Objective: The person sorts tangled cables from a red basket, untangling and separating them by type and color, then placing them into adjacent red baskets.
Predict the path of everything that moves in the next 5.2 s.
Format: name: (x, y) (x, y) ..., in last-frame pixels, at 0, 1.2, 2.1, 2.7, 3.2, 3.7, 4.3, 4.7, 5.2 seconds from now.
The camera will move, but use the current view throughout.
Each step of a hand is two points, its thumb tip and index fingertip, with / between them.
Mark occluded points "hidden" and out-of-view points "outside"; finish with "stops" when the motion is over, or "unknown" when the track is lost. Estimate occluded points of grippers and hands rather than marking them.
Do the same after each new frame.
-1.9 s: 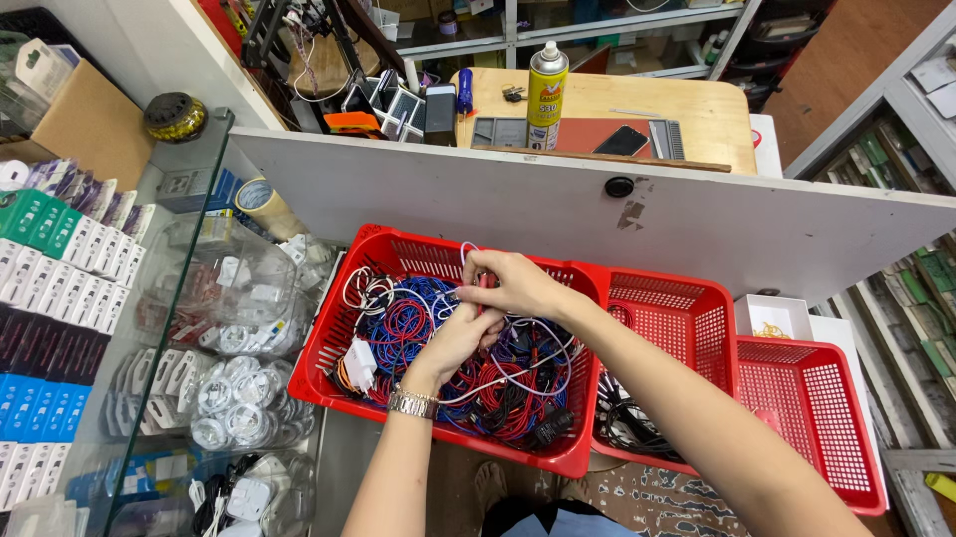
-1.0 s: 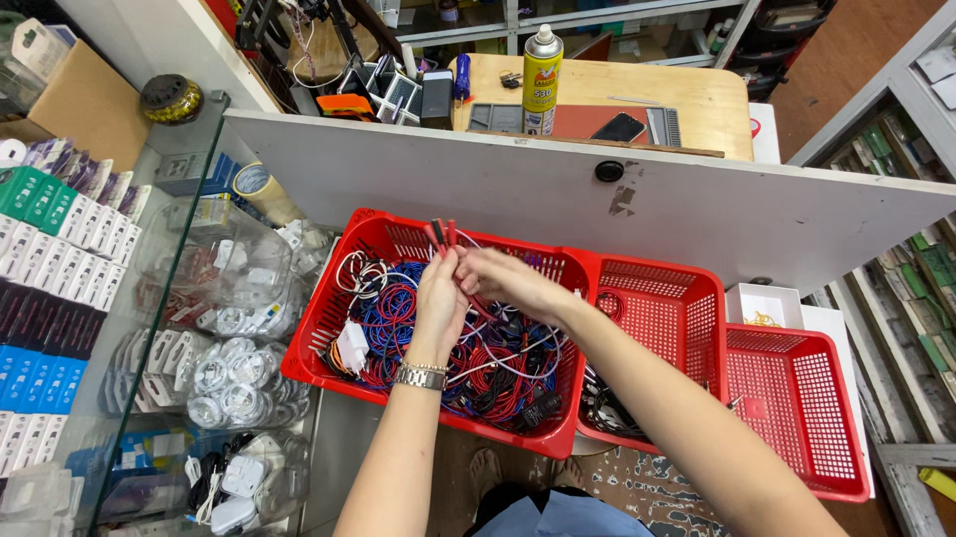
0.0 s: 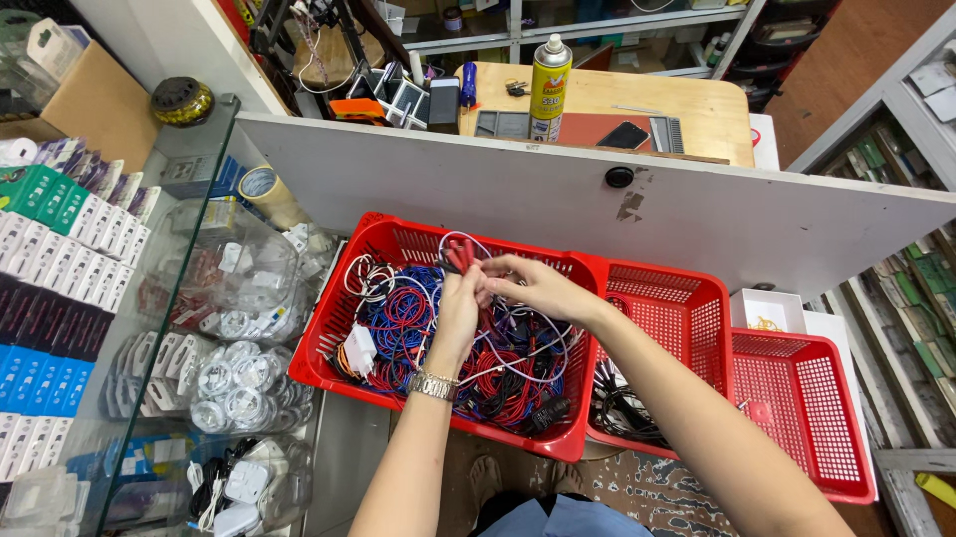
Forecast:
bundle of short red and black cables: (468, 270) (682, 269) (719, 276) (714, 283) (716, 285) (698, 249) (572, 240) (506, 271) (441, 275)
small yellow rubber band: hidden hidden hidden hidden hidden (731, 251) (592, 235) (536, 263) (467, 299)
left hand: (475, 262)/(484, 265) (693, 267)/(696, 283) (727, 277)/(734, 290) (729, 286)/(729, 295) (731, 286)/(732, 295) (723, 254)/(717, 261) (585, 245)/(585, 253) (511, 287)/(506, 291) (444, 276)/(450, 290)
right hand: (489, 283)/(480, 267) (740, 248)/(728, 253) (763, 309)/(761, 306) (759, 315)/(762, 305) (770, 306)/(781, 299) (732, 249)/(730, 254) (617, 225)/(596, 210) (494, 280)/(488, 258) (480, 294)/(497, 313)

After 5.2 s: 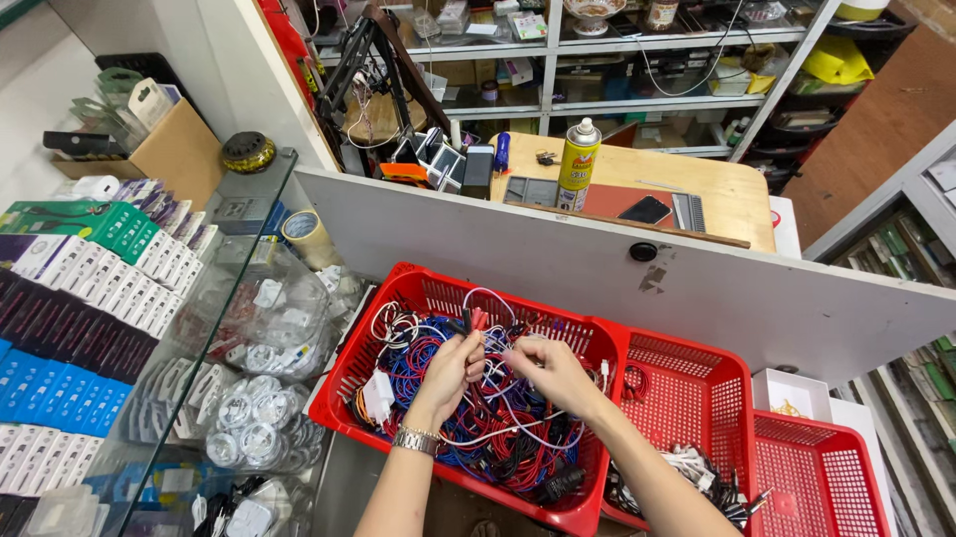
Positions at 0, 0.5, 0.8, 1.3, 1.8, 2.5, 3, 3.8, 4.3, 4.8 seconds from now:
bundle of short red and black cables: (472, 330) (501, 319) (530, 345) (518, 326) (518, 329) (533, 342) (545, 352) (635, 380) (693, 469) (680, 494)
small yellow rubber band: (496, 355) (508, 347) (515, 343) (527, 335) (525, 345) hidden hidden hidden hidden hidden
left hand: (475, 331)/(480, 345) (506, 328)/(517, 324) (525, 353)/(519, 355) (517, 326)/(524, 338) (513, 336)/(516, 353) (534, 355)/(535, 352) (537, 364)/(535, 360) (631, 388)/(625, 405) (668, 463)/(674, 454) (633, 473)/(630, 478)
right hand: (509, 351)/(524, 372) (533, 321)/(515, 301) (532, 328)/(517, 315) (535, 339)/(549, 331) (535, 363)/(553, 364) (566, 342)/(549, 312) (539, 357)/(537, 346) (640, 389)/(628, 382) (727, 489)/(714, 468) (735, 493)/(727, 477)

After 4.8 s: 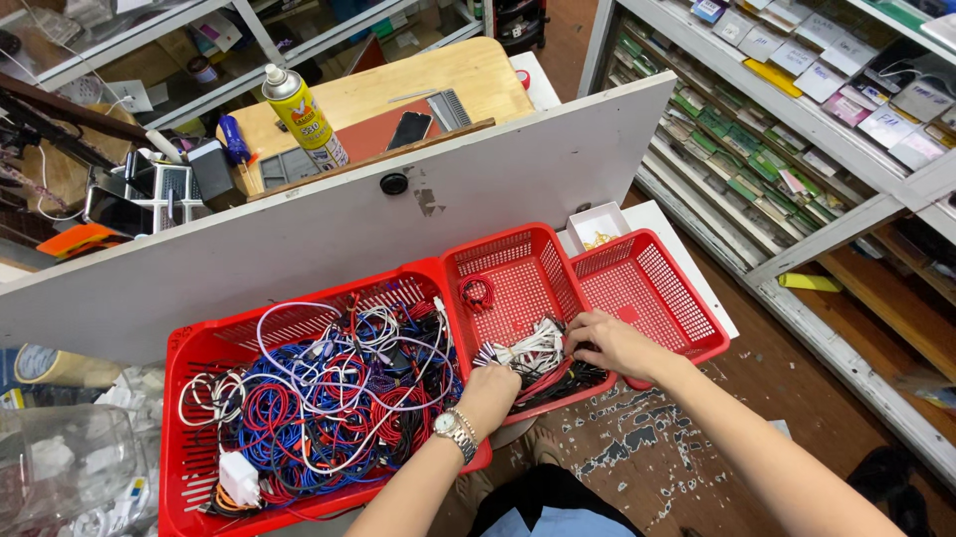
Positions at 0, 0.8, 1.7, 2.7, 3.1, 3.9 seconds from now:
bundle of short red and black cables: (544, 382) (529, 349) (542, 376) (492, 408) stops
dark gray-green cable: hidden hidden hidden hidden (313, 399) (189, 366)
left hand: (505, 386)/(505, 391) (516, 327)/(523, 311) (508, 390)/(512, 376) (267, 419)/(250, 426) (242, 415)/(239, 411) (172, 390)/(241, 396)
right hand: (577, 358)/(568, 347) (536, 343)/(532, 337) (576, 348)/(566, 336) (315, 398)/(312, 397) (326, 405)/(317, 390) (200, 329)/(210, 348)

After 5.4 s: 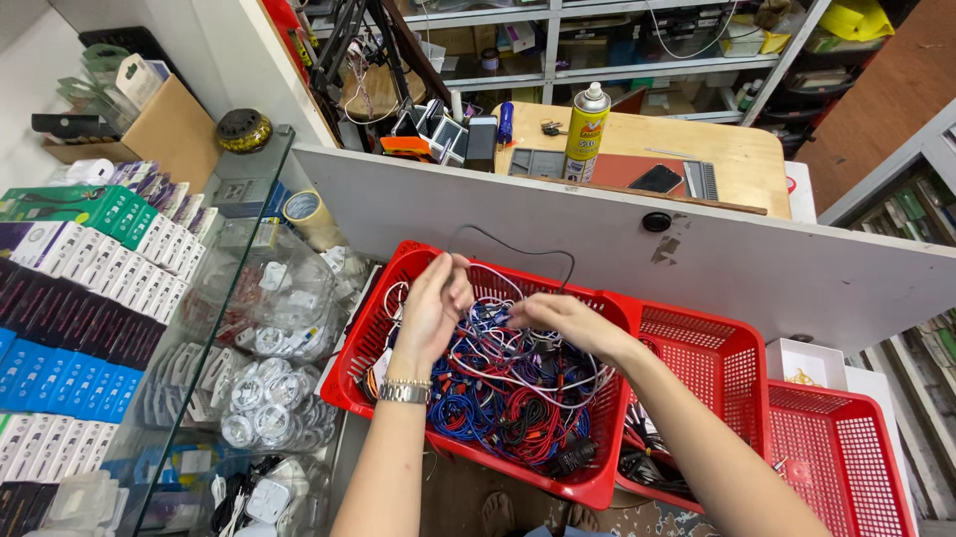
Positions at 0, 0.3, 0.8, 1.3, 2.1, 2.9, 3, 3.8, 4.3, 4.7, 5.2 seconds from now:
dark gray-green cable: (515, 251) (571, 268) (632, 326) (519, 299) (465, 336) (485, 335) (500, 344) (422, 274) (490, 326) (441, 285) (478, 343)
left hand: (448, 256)/(469, 269) (508, 305)/(504, 269) (488, 303)/(486, 324) (504, 299)/(510, 319) (455, 285)/(473, 295) (465, 310)/(464, 321) (475, 326)/(463, 336) (395, 270)/(411, 275) (460, 349)/(435, 346) (425, 270)/(442, 281) (479, 326)/(478, 363)
right hand: (526, 302)/(510, 315) (545, 279)/(520, 293) (623, 296)/(624, 279) (546, 305)/(536, 311) (468, 369)/(465, 378) (490, 344)/(487, 352) (509, 348)/(498, 345) (532, 321)/(539, 324) (564, 301)/(566, 303) (519, 339)/(521, 342) (551, 292)/(549, 292)

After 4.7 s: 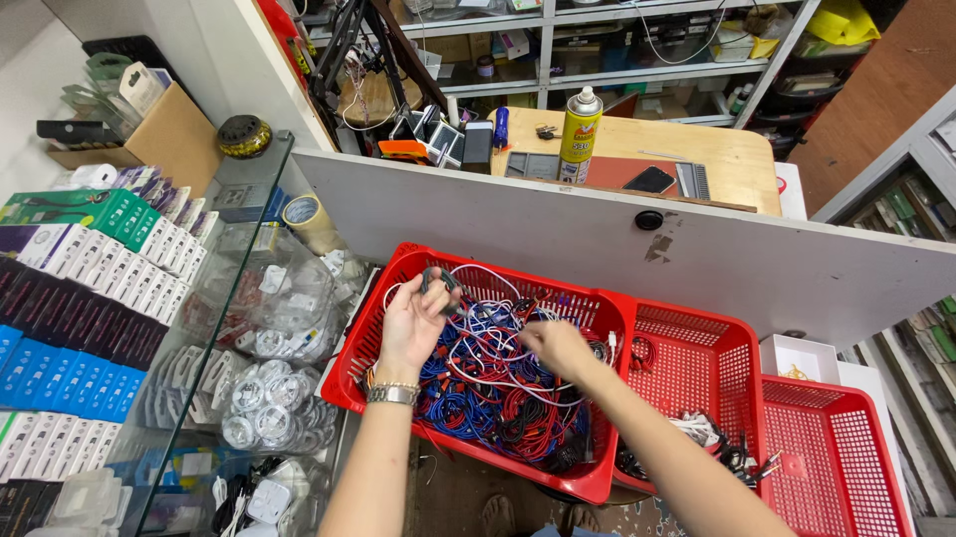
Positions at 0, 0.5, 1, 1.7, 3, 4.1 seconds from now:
dark gray-green cable: (441, 283) (477, 340) (499, 336) (534, 314) (674, 346) (656, 356)
left hand: (425, 267)/(442, 278) (478, 323)/(477, 359) (492, 310)/(495, 325) (520, 319)/(519, 313) (660, 341)/(659, 343) (652, 331)/(660, 326)
right hand: (518, 336)/(520, 340) (549, 290)/(548, 290) (499, 339)/(496, 329) (557, 319)/(560, 314) (694, 346)/(688, 340) (671, 337)/(676, 340)

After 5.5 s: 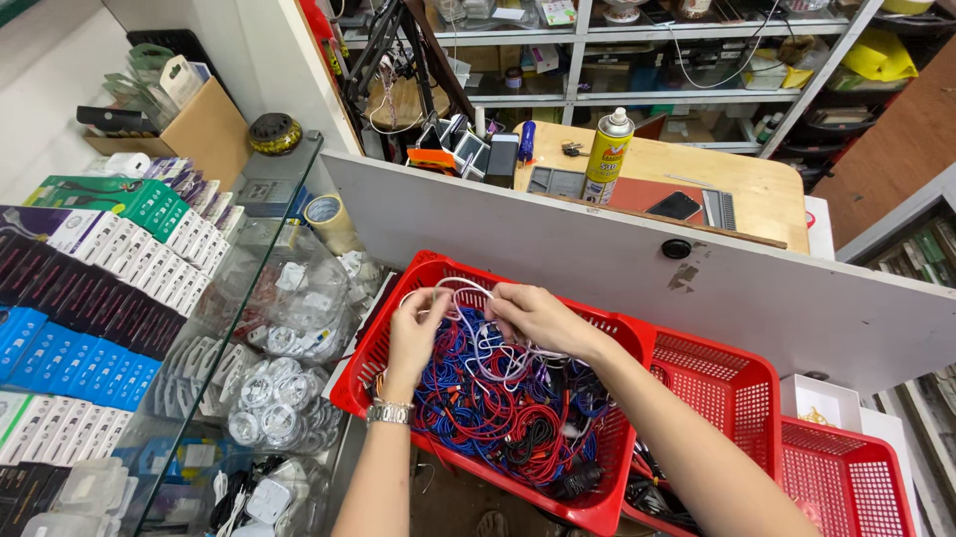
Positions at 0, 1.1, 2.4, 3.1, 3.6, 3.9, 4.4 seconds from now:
white charger with white cable: hidden (391, 363) (387, 363) (389, 360) (416, 358) (398, 349) (412, 327)
left hand: (445, 299)/(452, 294) (509, 340)/(509, 318) (525, 354)/(539, 374) (398, 361)/(391, 353) (403, 358)/(415, 345) (379, 355)/(397, 324) (418, 335)/(402, 299)
right hand: (494, 300)/(496, 319) (494, 224)/(477, 228) (519, 297)/(496, 314) (559, 327)/(560, 299) (453, 340)/(437, 308) (480, 312)/(481, 315) (490, 338)/(476, 343)

